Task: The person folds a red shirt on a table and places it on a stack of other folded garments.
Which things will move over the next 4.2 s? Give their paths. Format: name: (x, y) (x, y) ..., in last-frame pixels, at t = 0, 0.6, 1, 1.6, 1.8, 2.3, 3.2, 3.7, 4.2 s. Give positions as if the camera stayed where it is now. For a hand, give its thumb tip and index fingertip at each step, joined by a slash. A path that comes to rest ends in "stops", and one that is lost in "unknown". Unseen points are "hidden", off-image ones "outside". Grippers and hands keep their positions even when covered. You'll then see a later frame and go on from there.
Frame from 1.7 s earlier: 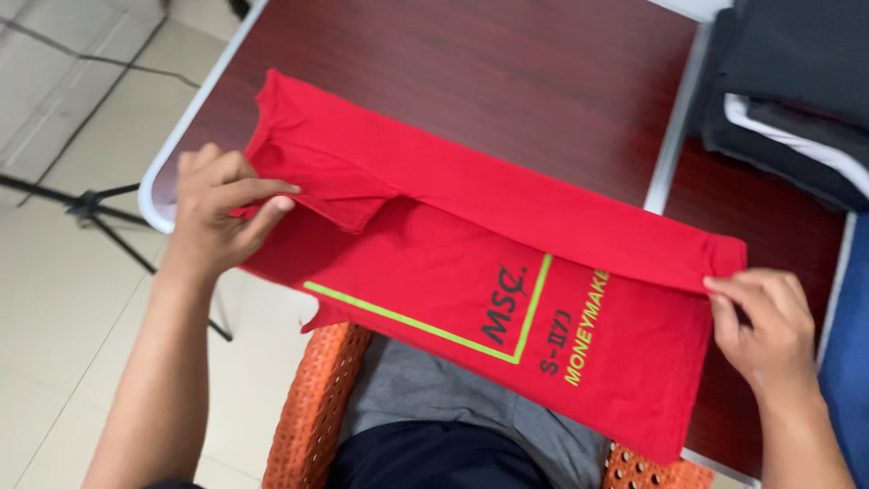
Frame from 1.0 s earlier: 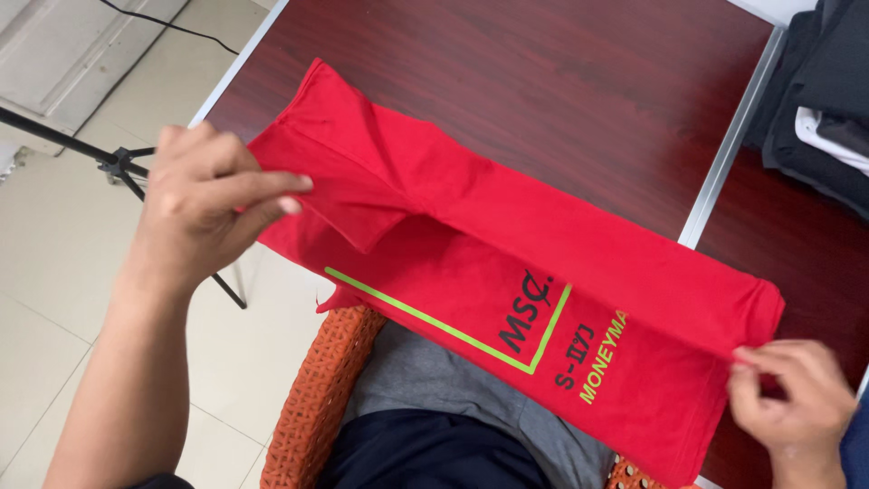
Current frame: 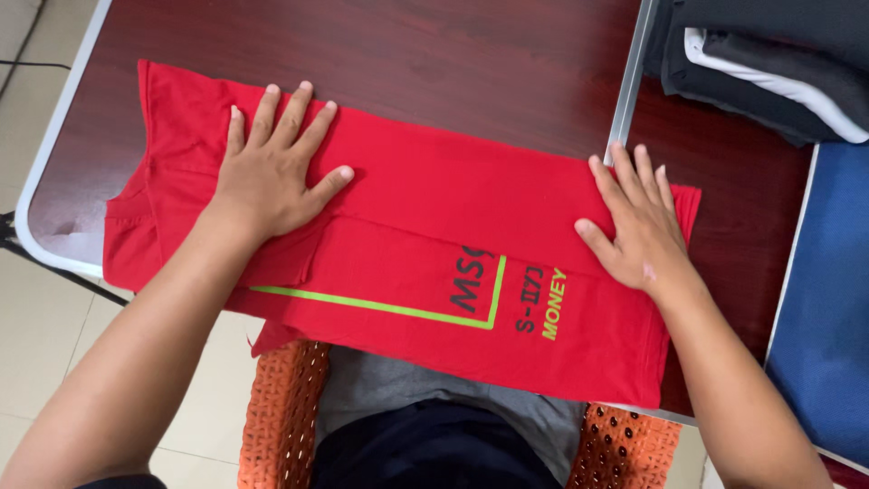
red T-shirt: (401, 238) (400, 185) (402, 176) (405, 182) (413, 182) (409, 174) (401, 187) (415, 181) (414, 178)
left hand: (350, 173)/(326, 103) (347, 98)/(314, 23) (281, 92)/(235, 17) (325, 192)/(317, 175) (326, 199)/(315, 181) (305, 189)/(304, 191) (385, 118)/(371, 73) (323, 78)/(287, 24) (309, 81)/(271, 24)
right hand: (576, 223)/(598, 159) (596, 157)/(614, 97) (640, 162)/(667, 101) (448, 169)/(420, 138) (347, 140)/(296, 117) (356, 130)/(292, 113) (419, 132)/(431, 68) (630, 148)/(686, 100) (710, 145)/(718, 135)

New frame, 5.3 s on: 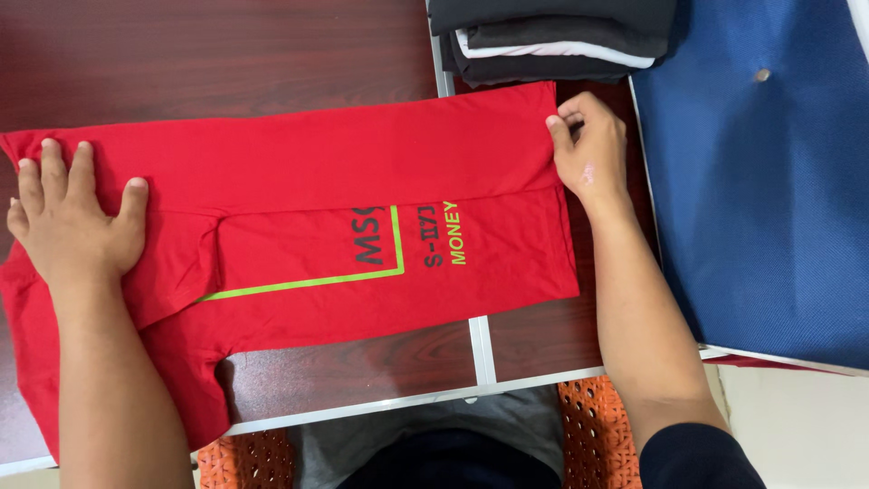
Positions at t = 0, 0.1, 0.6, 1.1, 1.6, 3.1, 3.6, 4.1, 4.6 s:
right hand: (551, 118)/(561, 115) (554, 115)/(562, 113) (555, 120)/(560, 117) (532, 155)/(552, 138) (541, 136)/(548, 133) (558, 172)/(561, 125) (559, 178)/(571, 134) (368, 181)/(373, 121) (473, 156)/(500, 95)

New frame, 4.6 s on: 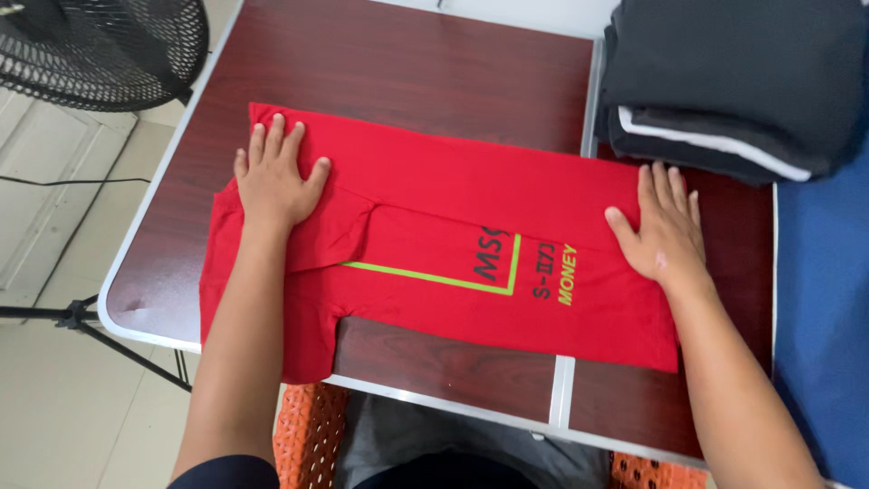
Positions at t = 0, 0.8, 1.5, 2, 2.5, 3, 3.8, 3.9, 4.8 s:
red T-shirt: (434, 244) (434, 244) (434, 244) (452, 246) (440, 242) stops
left hand: (324, 165)/(293, 126) (538, 205)/(526, 152) (307, 145)/(275, 107) (264, 109)/(254, 111) (268, 93)/(259, 81) (503, 210)/(510, 159) (498, 210)/(500, 159) (498, 210)/(500, 159) (349, 155)/(328, 116)
right hand: (605, 208)/(645, 161) (609, 216)/(652, 171) (612, 218)/(654, 174) (617, 215)/(658, 170) (620, 215)/(656, 172) (527, 207)/(541, 161) (630, 211)/(668, 170) (620, 206)/(654, 166) (585, 205)/(618, 158)

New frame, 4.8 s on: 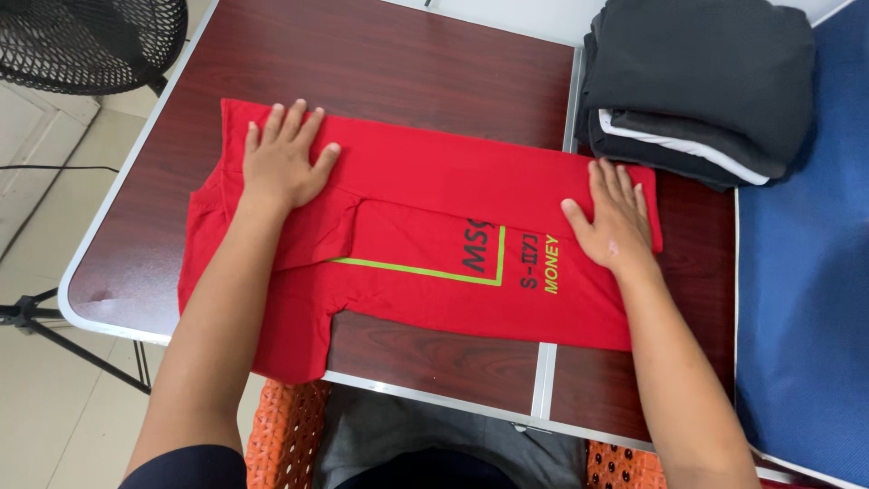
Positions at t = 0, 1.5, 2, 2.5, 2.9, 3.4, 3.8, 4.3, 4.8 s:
red T-shirt: (414, 234) (414, 234) (414, 234) (414, 234) (414, 234) (414, 234) (414, 234) (404, 241) (388, 234)
left hand: (335, 148)/(315, 108) (280, 133)/(256, 97) (451, 174)/(440, 129) (329, 150)/(305, 104) (328, 191)/(311, 139) (208, 215)/(201, 196) (151, 359)/(167, 334) (177, 375)/(196, 349) (185, 346)/(181, 340)
right hand: (564, 204)/(596, 161) (608, 198)/(647, 166) (506, 194)/(534, 149) (597, 196)/(631, 157) (604, 208)/(628, 169) (641, 232)/(673, 197) (496, 313)/(488, 277) (331, 344)/(302, 334) (312, 315)/(305, 311)

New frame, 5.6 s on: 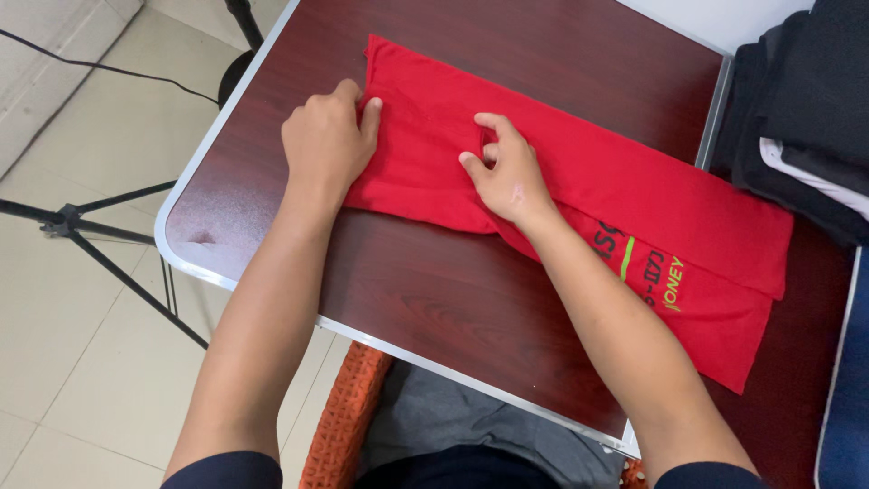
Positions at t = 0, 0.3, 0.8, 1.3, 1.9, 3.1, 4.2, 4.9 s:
red T-shirt: (557, 193) (563, 189) (555, 184) (549, 177) (547, 180) (546, 174) (552, 175) (544, 171)
left hand: (377, 101)/(354, 109) (381, 98)/(357, 103) (372, 93)/(363, 74) (491, 133)/(486, 103) (488, 95)/(448, 99) (502, 100)/(506, 84) (447, 206)/(459, 161) (552, 229)/(563, 212)
right hand: (467, 156)/(485, 113) (467, 181)/(517, 114) (691, 344)/(711, 321) (770, 324)/(782, 313) (764, 283)/(772, 286) (796, 275)/(846, 263) (775, 288)/(810, 262) (707, 273)/(728, 235)

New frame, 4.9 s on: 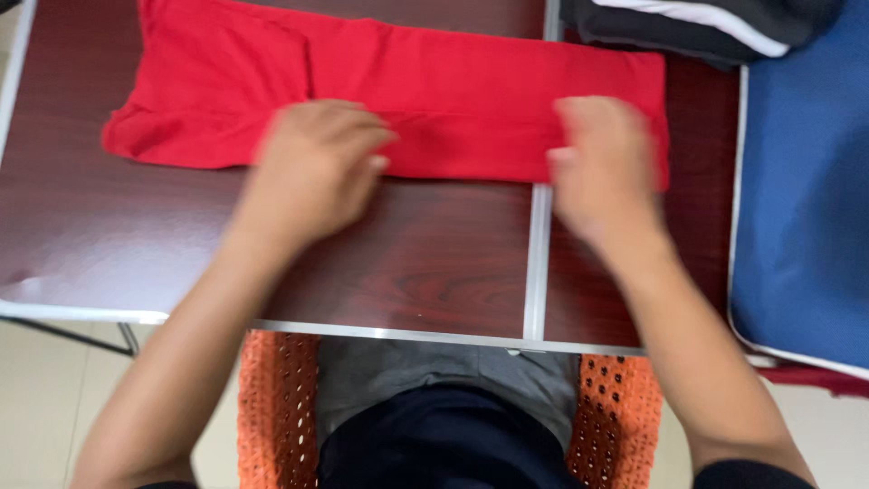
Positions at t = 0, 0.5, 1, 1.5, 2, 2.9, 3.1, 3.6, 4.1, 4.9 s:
left hand: (374, 164)/(379, 141) (418, 175)/(421, 114) (300, 155)/(267, 93) (305, 71)/(254, 16) (280, 68)/(232, 10) (288, 77)/(234, 15) (289, 77)/(237, 16) (382, 80)/(385, 33) (523, 153)/(519, 84) (492, 167)/(473, 81)
right hand: (562, 158)/(568, 112) (550, 145)/(583, 86) (619, 139)/(650, 97) (508, 124)/(538, 70) (569, 112)/(607, 57) (532, 114)/(560, 51) (560, 118)/(594, 59) (564, 119)/(597, 64) (569, 120)/(603, 64) (577, 122)/(609, 64)

